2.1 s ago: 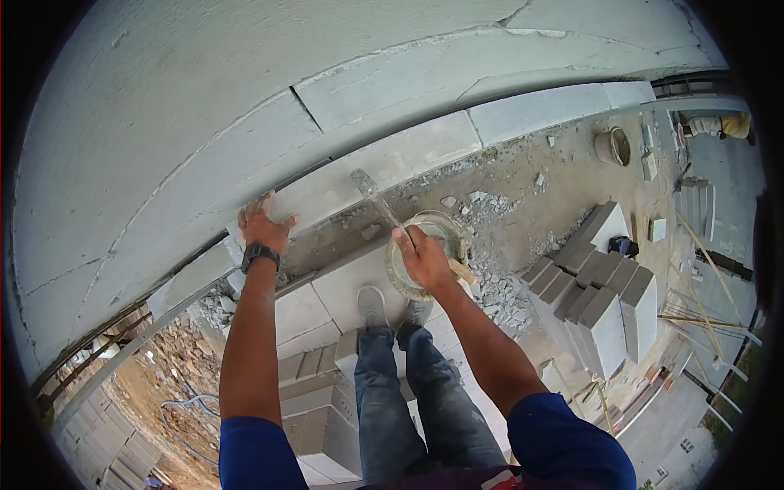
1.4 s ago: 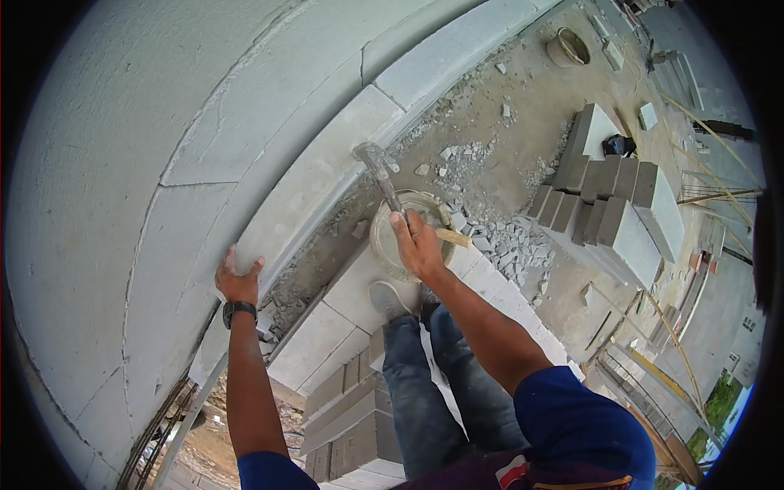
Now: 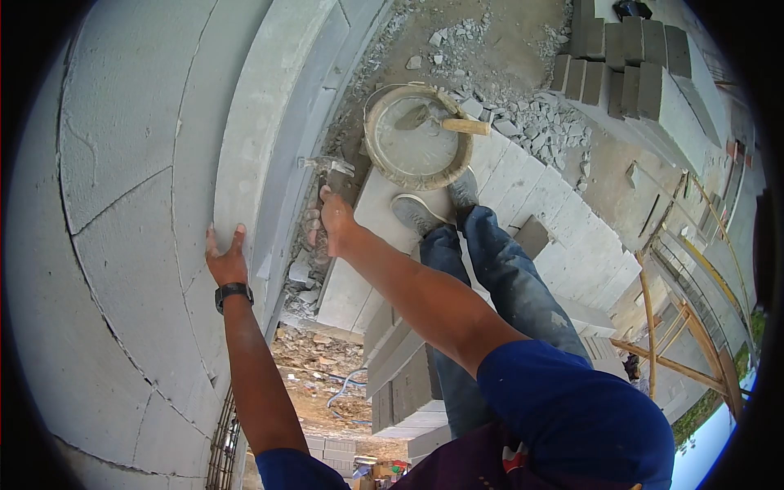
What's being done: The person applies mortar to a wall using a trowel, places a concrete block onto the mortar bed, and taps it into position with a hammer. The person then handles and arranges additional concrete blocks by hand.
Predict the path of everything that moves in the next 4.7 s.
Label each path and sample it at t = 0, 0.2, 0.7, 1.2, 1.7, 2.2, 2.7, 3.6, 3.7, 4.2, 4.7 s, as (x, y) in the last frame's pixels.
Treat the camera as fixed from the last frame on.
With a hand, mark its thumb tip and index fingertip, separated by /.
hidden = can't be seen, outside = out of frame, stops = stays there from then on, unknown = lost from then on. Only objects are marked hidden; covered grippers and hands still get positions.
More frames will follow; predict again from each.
metal claw hammer: (323, 186) (317, 208) (327, 233) (350, 239) (297, 205) (306, 153) (322, 57) (309, 37) (308, 36) (302, 262) (396, 349)
left hand: (242, 227)/(212, 225) (241, 227)/(211, 224) (243, 227)/(211, 223) (245, 228)/(212, 223) (245, 229)/(210, 225) (246, 228)/(212, 225) (247, 229)/(213, 224) (370, 279)/(325, 286) (407, 312)/(365, 317) (414, 409)/(400, 425) (416, 407)/(412, 421)
right hand: (324, 188)/(313, 206) (317, 206)/(309, 226) (310, 229)/(308, 238) (335, 263)/(347, 271) (298, 259)/(305, 228) (307, 200)/(327, 179) (329, 100)/(362, 95) (338, 68)/(371, 55) (340, 64)/(373, 48) (334, 286)/(340, 265) (410, 370)/(410, 352)

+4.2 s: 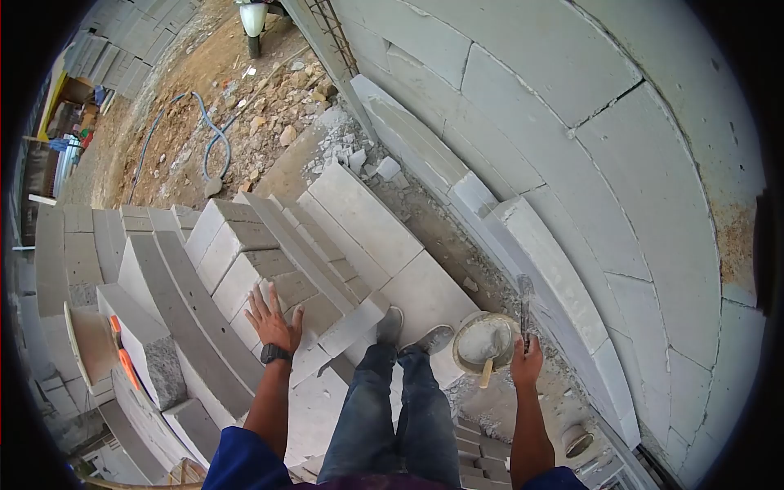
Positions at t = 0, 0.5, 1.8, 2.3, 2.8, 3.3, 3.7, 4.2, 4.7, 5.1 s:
metal claw hammer: (524, 312) (386, 315) (231, 275) stops
left hand: (299, 311)/(269, 284) (297, 311)/(261, 292) (282, 313)/(250, 305) (282, 321)/(240, 308) (280, 445)/(265, 425) (171, 436)/(151, 425) (176, 425)/(155, 412) (164, 421)/(148, 410) (157, 422)/(145, 412) (156, 424)/(146, 412)
right hand: (518, 338)/(522, 342) (386, 338)/(402, 340) (262, 280)/(266, 265) (273, 349)/(275, 335) (315, 351)/(323, 334) (294, 409)/(306, 390) (445, 422)/(462, 424) (295, 377)/(301, 376) (70, 360)/(91, 348) (87, 364)/(93, 355)

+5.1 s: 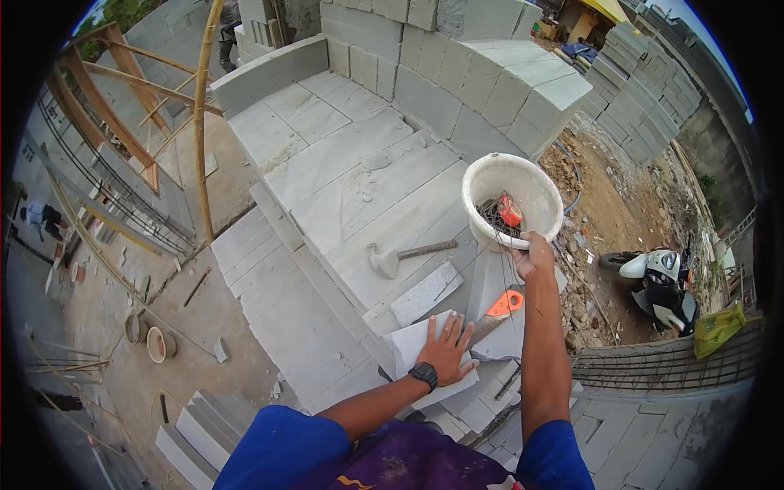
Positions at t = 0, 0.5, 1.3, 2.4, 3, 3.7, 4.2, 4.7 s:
white plastic bucket with wire and tools: (512, 202) (436, 169) stops
orange-handled hand saw: (496, 312) (496, 312) (494, 316) (532, 252) (353, 143) stops
small square concrete block: (431, 358) (431, 358) (431, 358) (431, 358) (431, 358) (433, 355) (387, 314) (361, 260)
long concrete block with a broken end: (505, 300) (505, 300) (505, 300) (505, 300) (505, 300) (509, 286) (489, 269) (474, 232)
left hand: (476, 362)/(469, 324) (475, 357)/(468, 324) (476, 361)/(468, 337) (462, 382)/(444, 347) (460, 380)/(444, 347) (447, 390)/(404, 355) (396, 365)/(371, 315) (366, 309)/(339, 261)
right hand: (525, 233)/(520, 232) (442, 187)/(446, 185) (537, 318)/(548, 300) (553, 318)/(554, 314) (449, 243)/(439, 234) (537, 318)/(536, 307) (499, 305)/(509, 299) (476, 258)/(488, 262)

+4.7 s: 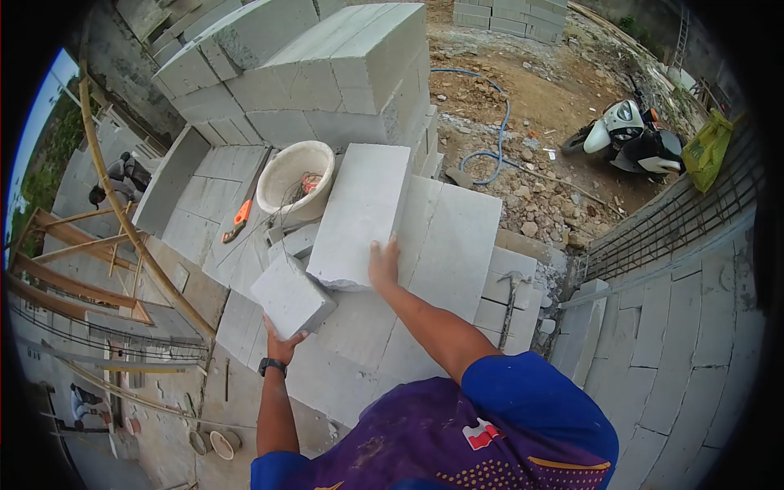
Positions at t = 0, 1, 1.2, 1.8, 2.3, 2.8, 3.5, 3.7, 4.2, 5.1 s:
round mortar bucket: hidden hidden hidden hidden hidden hidden (493, 464) (493, 464) (493, 461) (502, 446)
small square concrete block: (292, 295) (289, 291) (287, 290) (280, 295) (269, 280) (272, 289) stops
long concrete block with a broken end: (361, 217) (354, 220) (354, 220) (323, 196) (317, 198) (325, 198) stops
left hand: (305, 336)/(265, 309) (324, 319)/(277, 293) (319, 319)/(275, 291) (311, 310)/(266, 288) (302, 287)/(256, 280) (300, 290)/(257, 280) (481, 353)/(475, 321) (475, 350)/(471, 320) (472, 342)/(464, 313) (472, 346)/(474, 320)
right hand: (371, 240)/(394, 234) (442, 309)/(444, 309) (428, 268)/(431, 268) (334, 203)/(364, 196) (311, 218)/(344, 201) (464, 328)/(464, 329) (492, 452)/(489, 454) (480, 471)/(475, 473) (490, 471)/(499, 477) (499, 452)/(498, 457)

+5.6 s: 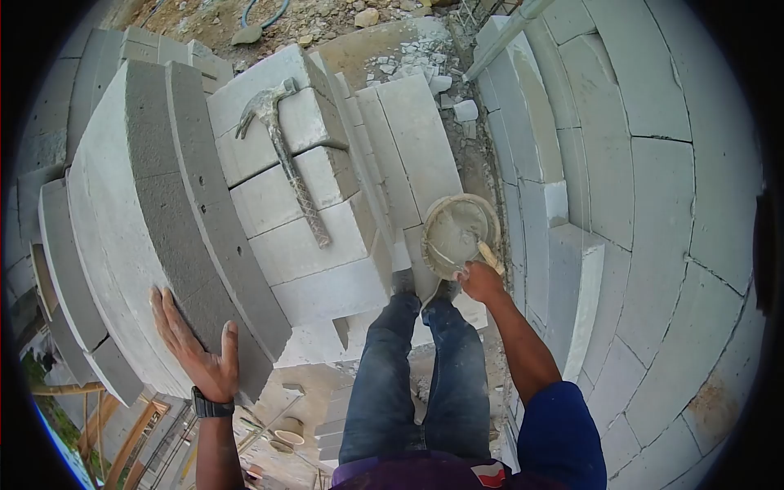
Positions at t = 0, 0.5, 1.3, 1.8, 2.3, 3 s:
round mortar bucket: (462, 236) (428, 178) stops
wooden-handled trowel: (479, 243) (479, 243) (443, 178) (435, 195) (433, 197) (544, 240)
left hand: (223, 326)/(164, 291) (222, 323)/(165, 289) (210, 334)/(158, 307) (214, 327)/(159, 299) (207, 327)/(160, 297) (417, 268)/(416, 239)
right hand: (458, 276)/(466, 273) (428, 192)/(425, 187) (462, 195)/(467, 180) (445, 213)/(449, 210) (434, 214)/(439, 216) (532, 266)/(542, 264)

